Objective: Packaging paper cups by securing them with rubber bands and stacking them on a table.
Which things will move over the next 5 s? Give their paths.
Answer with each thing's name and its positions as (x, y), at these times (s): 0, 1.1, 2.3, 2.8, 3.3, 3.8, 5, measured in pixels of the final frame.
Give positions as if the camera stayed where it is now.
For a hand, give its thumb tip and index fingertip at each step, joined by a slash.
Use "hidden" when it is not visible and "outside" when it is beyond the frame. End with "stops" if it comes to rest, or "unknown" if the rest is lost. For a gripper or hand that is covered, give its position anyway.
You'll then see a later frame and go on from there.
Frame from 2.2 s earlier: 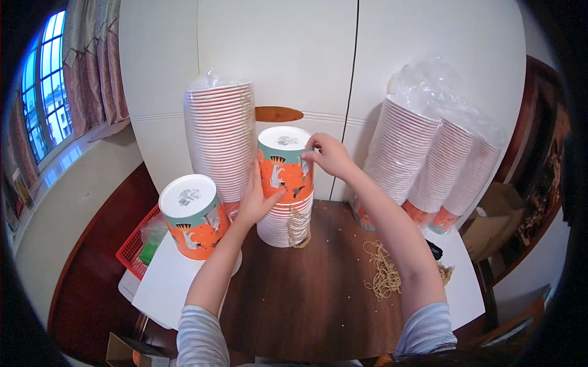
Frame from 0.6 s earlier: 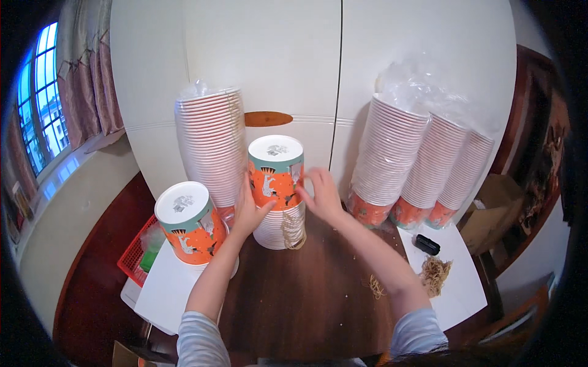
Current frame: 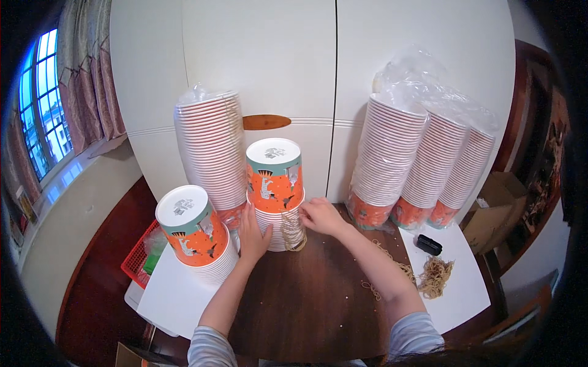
orange and teal paper cup: (191, 226) (190, 225) (262, 233) (316, 251) (313, 253) (324, 249) (335, 237)
left hand: (270, 226)/(250, 205) (185, 240)/(175, 221) (208, 235)/(207, 232) (276, 251)/(279, 246) (288, 271)/(282, 258) (343, 274)/(342, 256) (343, 257)/(342, 247)
right hand: (303, 218)/(305, 214) (369, 265)/(366, 260) (366, 262)/(370, 234) (356, 249)/(355, 236) (347, 256)/(349, 240) (357, 250)/(359, 244) (351, 251)/(355, 243)

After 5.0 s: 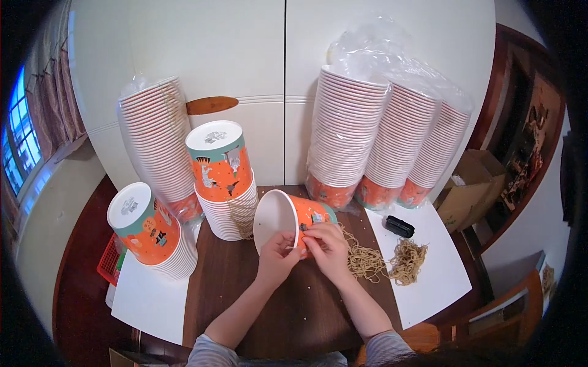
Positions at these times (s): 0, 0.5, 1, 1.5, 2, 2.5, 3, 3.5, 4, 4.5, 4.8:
orange and teal paper cup: (290, 223) (277, 228) (265, 243) (268, 245) (266, 244) (259, 241) (260, 240) (259, 240) (260, 241) (260, 241) (256, 250)
tan twine string: (364, 260) (364, 260) (340, 253) (338, 250) (335, 244) (297, 245) (297, 248) stops
left hand: (297, 247)/(296, 235) (296, 253)/(296, 244) (293, 265)/(293, 257) (296, 266)/(294, 265) (296, 264)/(292, 263) (287, 257)/(288, 243) (289, 258)/(289, 249) stops
right hand: (305, 240)/(308, 231) (315, 236)/(318, 232) (335, 239)/(333, 237) (337, 239)/(333, 235) (334, 232)/(333, 228) (303, 247)/(302, 243) (301, 250)/(299, 245) stops

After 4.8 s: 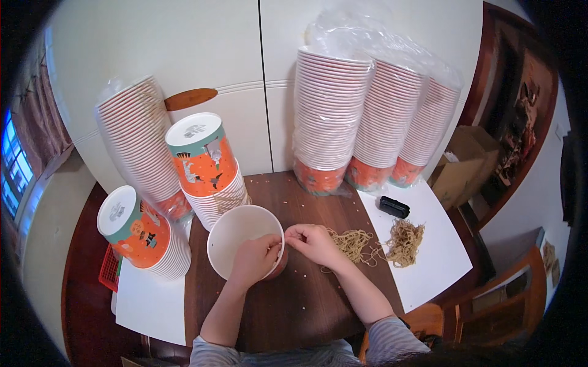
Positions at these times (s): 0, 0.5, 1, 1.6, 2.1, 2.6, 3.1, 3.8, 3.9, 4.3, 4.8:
orange and teal paper cup: (246, 242) (248, 241) (253, 240) (274, 242) (262, 246) (248, 244) stops
tan twine string: (285, 239) (288, 239) (299, 240) (343, 234) (302, 247) (287, 254) (298, 244) (299, 241) (297, 241) (297, 242) (288, 257)
left hand: (279, 245)/(281, 240) (282, 242)/(279, 241) (269, 236)/(269, 236) (262, 229)/(265, 231) (271, 228)/(276, 223) (277, 234)/(281, 221) (292, 247)/(293, 245) (291, 247)/(291, 245) (291, 246)/(291, 244) (290, 246)/(289, 247) (285, 248)/(283, 245)
right hand: (288, 239)/(287, 235) (292, 240)/(292, 235) (319, 238)/(317, 228) (361, 214)/(362, 205) (305, 263)/(303, 249) (289, 269)/(292, 271) (304, 237)/(303, 242) (305, 244)/(298, 240) (302, 245)/(296, 240) (301, 247)/(303, 243) (294, 265)/(293, 259)

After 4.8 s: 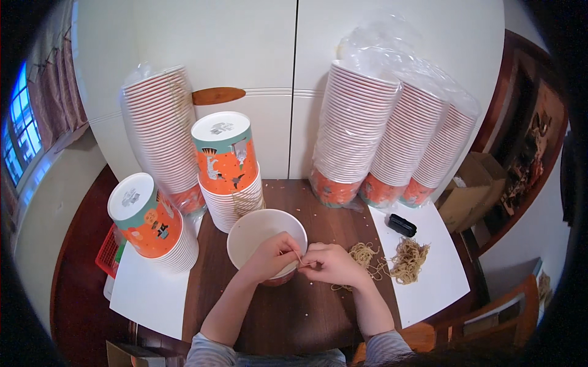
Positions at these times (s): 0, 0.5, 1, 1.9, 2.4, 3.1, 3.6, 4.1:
tan twine string: (300, 262) (301, 251) (305, 249) stops
left hand: (298, 254)/(296, 251) (297, 251)/(293, 241) (296, 254)/(293, 250) (298, 253)/(294, 254) (300, 253)/(298, 252) (304, 254)/(299, 251) (301, 255)/(303, 238) (302, 255)/(305, 236)
right hand: (305, 271)/(305, 265) (303, 256)/(305, 251) (307, 250)/(309, 249) (307, 251)/(309, 251) (305, 252)/(306, 250) (305, 252)/(310, 245) stops

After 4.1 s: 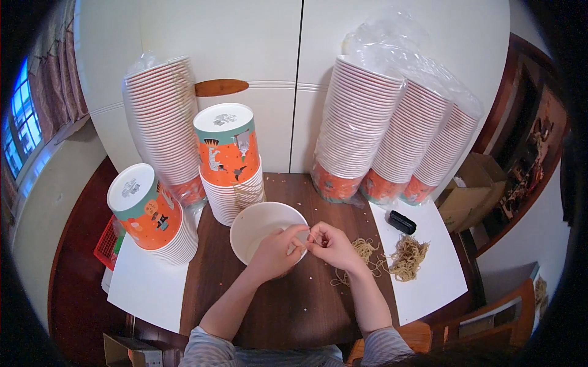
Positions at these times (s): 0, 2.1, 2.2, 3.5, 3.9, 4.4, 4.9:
orange and teal paper cup: (269, 238) (269, 239) (269, 239) (266, 238) (263, 236) (259, 233) (257, 233)
left hand: (302, 249)/(305, 230) (301, 249)/(300, 247) (302, 249)/(300, 247) (302, 248)/(299, 248) (302, 246)/(300, 247) (299, 243)/(296, 243) (298, 242)/(294, 242)

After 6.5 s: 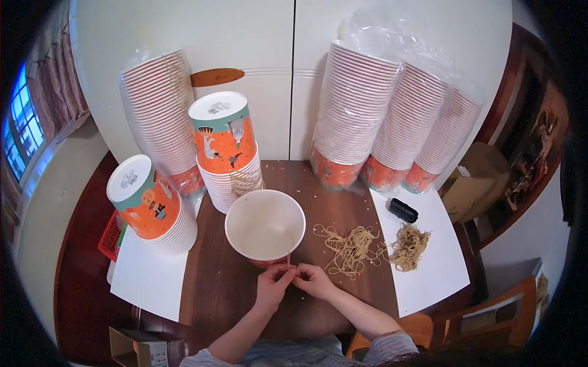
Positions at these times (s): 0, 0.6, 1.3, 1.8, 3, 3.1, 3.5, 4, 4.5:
orange and teal paper cup: (266, 228) (266, 228) (266, 228) (266, 228) (263, 235) (258, 240) (252, 256) (265, 254) (269, 252)
tan twine string: (290, 265) (288, 270) (285, 281) (284, 285) (309, 268) (319, 268) (323, 272) (319, 247) (322, 222)
left hand: (292, 271)/(293, 266) (287, 276)/(289, 274) (282, 267)/(283, 265) (280, 260)/(283, 258) (252, 262)/(241, 255) (246, 263)/(235, 256) (231, 268)/(219, 266) (239, 255)/(234, 247) (254, 263)/(258, 263)
right hand: (290, 279)/(293, 278) (289, 284)/(293, 283) (289, 297)/(288, 293) (286, 302)/(288, 300) (344, 278)/(339, 275) (367, 265)/(362, 262) (380, 243)/(370, 241) (339, 229)/(338, 225) (340, 218)/(342, 213)

